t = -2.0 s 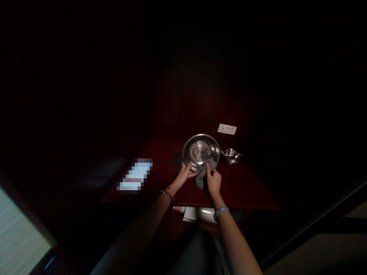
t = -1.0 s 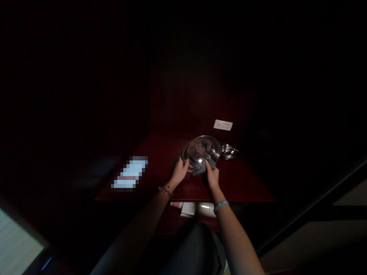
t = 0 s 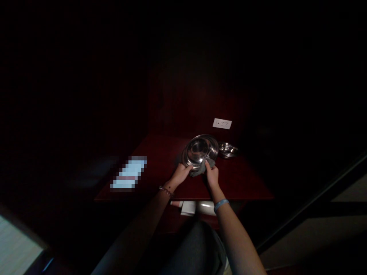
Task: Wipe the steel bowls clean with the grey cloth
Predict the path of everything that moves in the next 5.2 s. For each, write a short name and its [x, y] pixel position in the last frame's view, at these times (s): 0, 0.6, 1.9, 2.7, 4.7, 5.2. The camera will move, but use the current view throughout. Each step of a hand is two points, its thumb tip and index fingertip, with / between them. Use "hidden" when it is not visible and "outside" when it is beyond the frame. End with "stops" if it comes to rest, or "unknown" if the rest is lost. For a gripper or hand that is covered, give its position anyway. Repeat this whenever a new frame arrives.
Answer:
left hand: [193, 165]/[195, 161] [188, 160]/[185, 150] [188, 158]/[187, 152] [195, 164]/[191, 155] unknown

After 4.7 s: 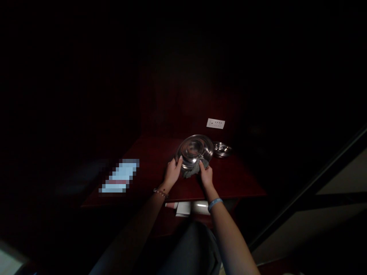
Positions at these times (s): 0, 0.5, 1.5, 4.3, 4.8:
large steel bowl: [194, 153] [200, 151] [183, 155] stops
grey cloth: [196, 168] [198, 167] [186, 173] [184, 176] [187, 173]
right hand: [200, 162]/[198, 163] [203, 162]/[201, 162] [189, 166]/[188, 165] [186, 167]/[183, 165] [190, 167]/[188, 166]

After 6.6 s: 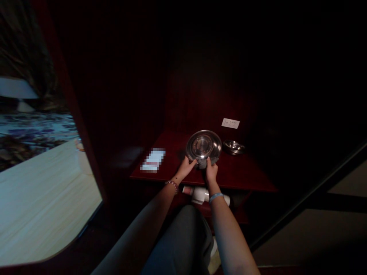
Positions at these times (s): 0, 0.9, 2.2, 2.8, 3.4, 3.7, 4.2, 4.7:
left hand: [196, 159]/[194, 152] [192, 156]/[191, 153] [196, 159]/[195, 157] [193, 155]/[192, 153] [196, 160]/[195, 156] [192, 156]/[191, 154] [197, 162]/[196, 159] [196, 161]/[197, 160]

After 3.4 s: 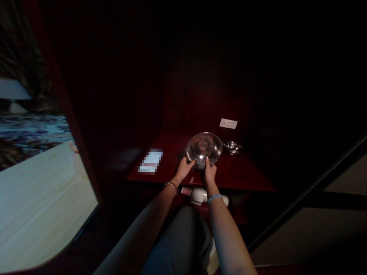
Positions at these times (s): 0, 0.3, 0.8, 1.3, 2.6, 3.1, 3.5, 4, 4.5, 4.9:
left hand: [195, 160]/[193, 156] [190, 156]/[190, 154] [196, 162]/[195, 160] [195, 161]/[196, 160] [196, 163]/[193, 163] [190, 155]/[189, 159] [192, 156]/[190, 159] [195, 162]/[193, 161] [192, 157]/[190, 155] [193, 157]/[190, 156]

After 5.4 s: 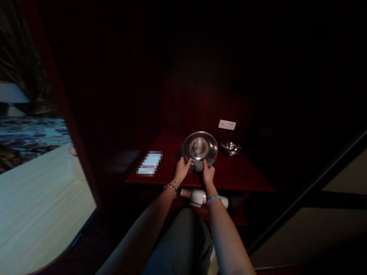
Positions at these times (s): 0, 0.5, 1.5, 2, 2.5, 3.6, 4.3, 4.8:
large steel bowl: [200, 149] [200, 149] [201, 149] [201, 149] [196, 148] [206, 148] stops
grey cloth: [201, 165] [201, 166] [202, 165] [201, 166] [200, 167] [212, 158] [218, 160] [215, 160]
left hand: [191, 159]/[190, 159] [189, 157]/[189, 158] [194, 161]/[191, 157] [195, 165]/[194, 164] [192, 159]/[192, 155] [203, 158]/[203, 161] [197, 154]/[199, 159] [206, 159]/[204, 154]
right hand: [205, 160]/[202, 162] [205, 160]/[203, 161] [205, 160]/[204, 162] [203, 161]/[203, 162] [205, 158]/[199, 158] [209, 158]/[208, 156] [215, 158]/[214, 159] [211, 159]/[210, 159]

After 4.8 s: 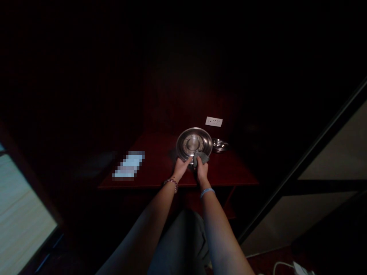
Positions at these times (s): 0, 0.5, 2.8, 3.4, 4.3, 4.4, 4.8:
left hand: [193, 157]/[190, 152] [189, 158]/[189, 155] [194, 159]/[194, 159] [185, 153]/[187, 152] [184, 153]/[185, 155] [182, 153]/[184, 154] [192, 157]/[190, 154]

